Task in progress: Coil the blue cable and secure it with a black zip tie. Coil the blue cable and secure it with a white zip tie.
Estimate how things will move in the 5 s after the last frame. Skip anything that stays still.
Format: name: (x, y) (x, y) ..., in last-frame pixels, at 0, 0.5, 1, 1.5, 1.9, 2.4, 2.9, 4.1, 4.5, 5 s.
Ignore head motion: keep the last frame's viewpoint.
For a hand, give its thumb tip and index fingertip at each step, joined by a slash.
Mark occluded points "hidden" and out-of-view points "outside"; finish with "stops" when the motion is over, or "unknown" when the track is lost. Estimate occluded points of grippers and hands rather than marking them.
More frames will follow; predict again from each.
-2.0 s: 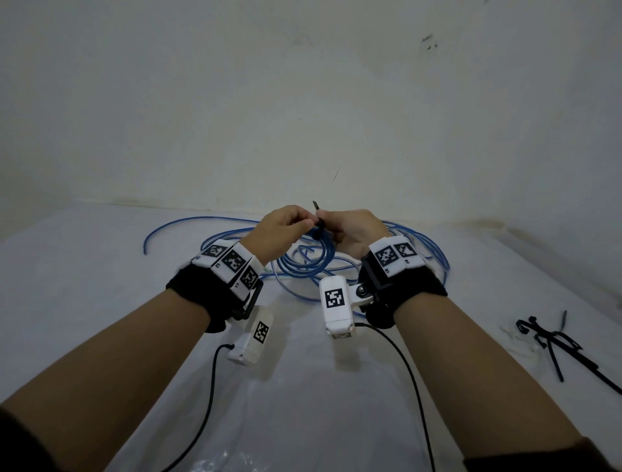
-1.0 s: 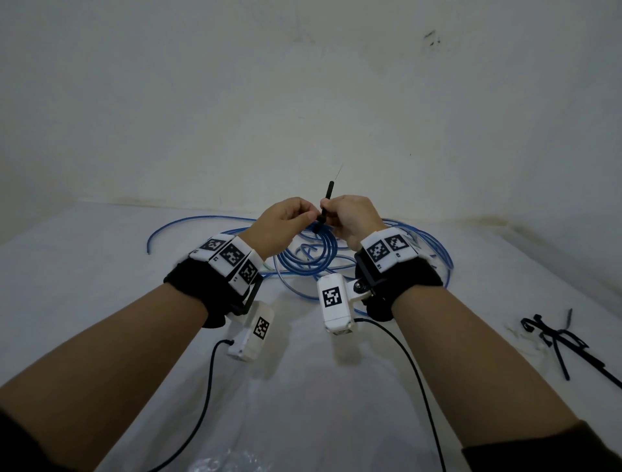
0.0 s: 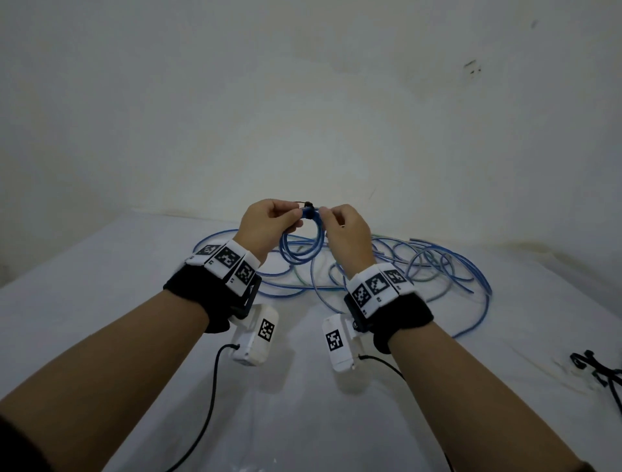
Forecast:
blue cable: (302, 236) (248, 223) (161, 228) (126, 262) stops
black zip tie: (308, 207) (250, 192) (175, 200) (138, 237) (140, 237) stops
blue cable: hidden hidden hidden hidden hidden hidden (372, 258) (375, 228) (356, 230) (376, 206)
left hand: (297, 209)/(297, 205) (233, 198)/(236, 192) (147, 220)/(145, 221) (115, 247)/(102, 253) (222, 202)/(223, 202) (353, 256)/(353, 251) (349, 235)/(345, 245) (328, 180)/(334, 201) (293, 185)/(309, 195) (333, 179)/(344, 187)
right hand: (319, 206)/(320, 221) (264, 205)/(260, 211) (174, 230)/(178, 234) (141, 255)/(153, 255) (245, 229)/(248, 234) (371, 284)/(377, 282) (407, 230)/(400, 234) (383, 282)/(395, 287) (410, 276)/(409, 277) (371, 223)/(375, 213)

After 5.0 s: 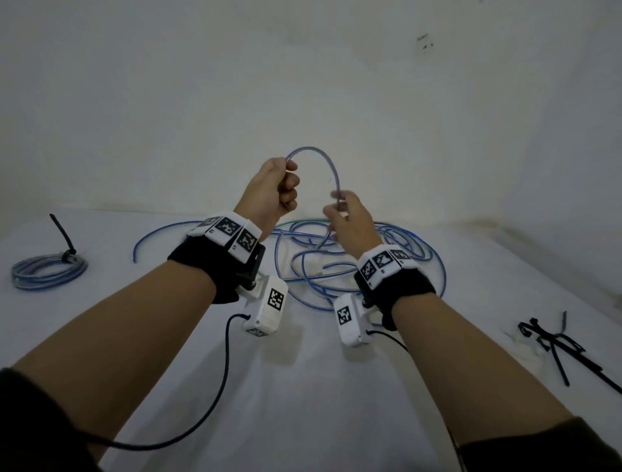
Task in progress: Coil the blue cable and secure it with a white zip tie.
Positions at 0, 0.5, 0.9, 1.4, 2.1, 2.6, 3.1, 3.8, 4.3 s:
blue cable: (330, 190) (286, 186) (270, 201) (303, 217) (309, 170) (287, 174) (269, 185) (267, 208) (281, 180)
left hand: (281, 162)/(293, 170) (252, 163)/(257, 160) (272, 187)/(275, 186) (276, 216)/(269, 230) (267, 141)/(280, 163) (251, 138)/(266, 159) (222, 166)/(232, 182) (231, 167)/(244, 180) (242, 144)/(253, 158)
right hand: (327, 208)/(332, 197) (305, 204)/(297, 207) (285, 212)/(286, 205) (337, 207)/(336, 210) (328, 218)/(344, 210) (307, 219)/(312, 213) (366, 212)/(367, 200) (345, 215)/(341, 216) (301, 212)/(285, 234)

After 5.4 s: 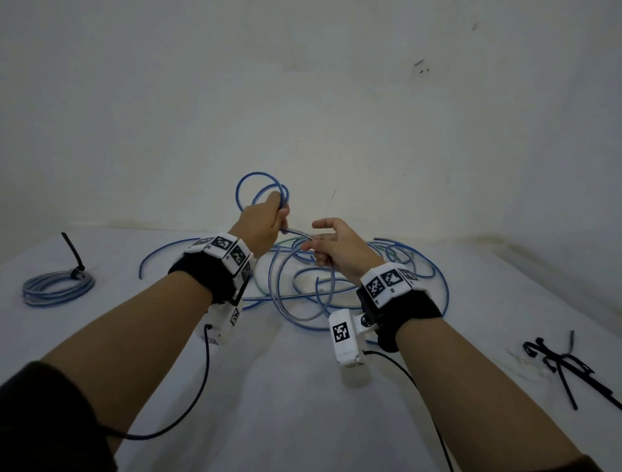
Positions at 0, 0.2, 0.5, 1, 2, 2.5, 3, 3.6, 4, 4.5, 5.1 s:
blue cable: (270, 206) (244, 208) (252, 223) (281, 238) (296, 221) (268, 186) (280, 208) (297, 247) (295, 249) (293, 219) (298, 217)
left hand: (285, 207)/(283, 213) (255, 207)/(252, 216) (272, 219)/(258, 233) (260, 231)/(253, 255) (278, 180)/(272, 203) (240, 151)/(251, 163) (279, 194)/(285, 205) (301, 217)/(300, 240) (297, 224)/(298, 241) (280, 193)/(287, 206) (283, 190)/(298, 200)
right hand: (308, 245)/(312, 228) (321, 246)/(323, 238) (337, 231)/(334, 235) (340, 219)/(325, 208) (357, 200)/(359, 218) (321, 253)/(321, 248) (298, 236)/(289, 239) (324, 213)/(350, 200) (343, 210)/(340, 210) (334, 236)/(343, 229) (312, 240)/(311, 245)

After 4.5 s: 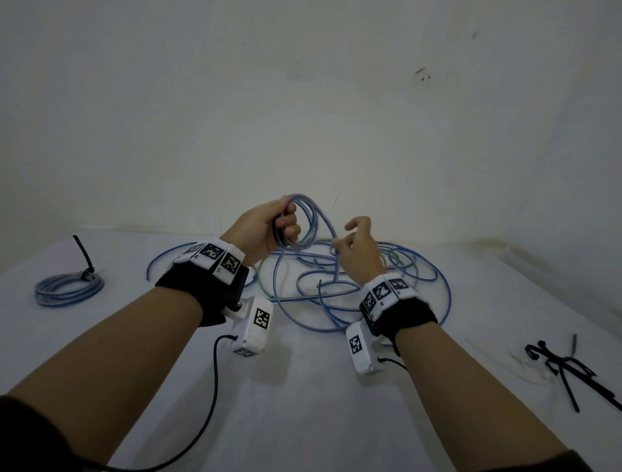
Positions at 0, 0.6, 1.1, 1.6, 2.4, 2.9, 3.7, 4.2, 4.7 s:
blue cable: (297, 222) (302, 220) (314, 236) (331, 247) (334, 231) (337, 241) (361, 257) (411, 262) (479, 292)
left hand: (285, 197)/(292, 210) (288, 194)/(302, 204) (311, 205)/(324, 223) (307, 197)/(322, 218) (305, 211)/(323, 217) (323, 215)/(329, 226) (355, 229)/(364, 244) (401, 231)/(408, 248) (486, 265)/(484, 279)
right hand: (337, 239)/(346, 232) (316, 243)/(315, 247) (335, 232)/(340, 237) (348, 223)/(341, 232) (358, 222)/(350, 223) (357, 234)/(342, 231) (375, 230)/(370, 230) (427, 237)/(426, 237) (494, 263)/(498, 266)

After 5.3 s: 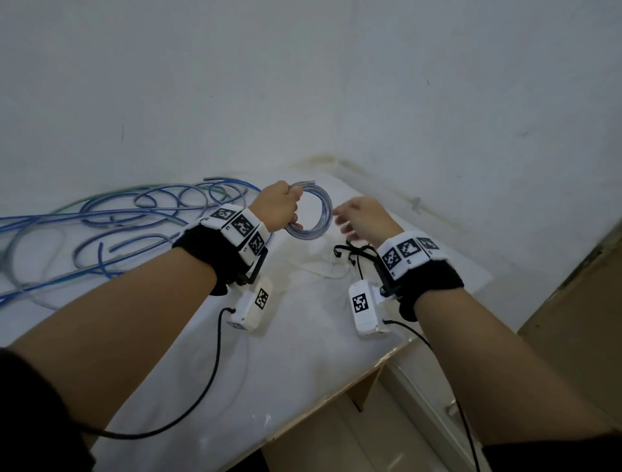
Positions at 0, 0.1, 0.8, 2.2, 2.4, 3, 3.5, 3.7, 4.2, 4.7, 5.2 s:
blue cable: (307, 210) (300, 211) (248, 203) outside outside outside outside outside outside outside outside
white zip tie: (319, 270) (323, 269) (297, 177) outside outside outside outside outside outside (18, 208) (19, 206)
left hand: (299, 186)/(297, 197) (291, 186)/(290, 196) (240, 176)/(240, 196) outside outside outside outside outside outside outside outside
right hand: (337, 209)/(331, 215) (325, 251)/(326, 254) (297, 187)/(300, 191) outside outside outside outside outside outside (19, 178)/(11, 179) (5, 175)/(8, 182)

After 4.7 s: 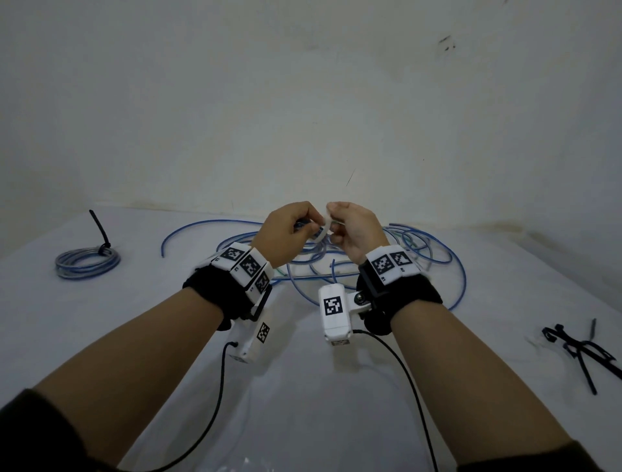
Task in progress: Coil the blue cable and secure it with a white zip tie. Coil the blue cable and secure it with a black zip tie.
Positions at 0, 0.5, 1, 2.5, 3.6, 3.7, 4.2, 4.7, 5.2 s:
blue cable: (306, 241) (308, 248) (311, 253) (305, 230) (83, 235) (65, 245) (66, 272) stops
white zip tie: (325, 228) (326, 226) (324, 224) (313, 207) (109, 200) (91, 211) (84, 248) stops
left hand: (313, 223)/(320, 224) (317, 221)/(323, 217) (317, 218)/(320, 217) (304, 198)/(301, 194) (77, 218)/(76, 235) (60, 230)/(54, 242) (50, 193)/(50, 188) (277, 212)/(276, 215) (327, 286)/(326, 284)
right hand: (330, 209)/(331, 209) (327, 206)/(330, 211) (324, 206)/(325, 214) (333, 201)/(331, 209) (107, 234)/(114, 228) (91, 245)/(93, 239) (111, 247)/(113, 246) (299, 235)/(300, 240) (358, 310)/(352, 302)

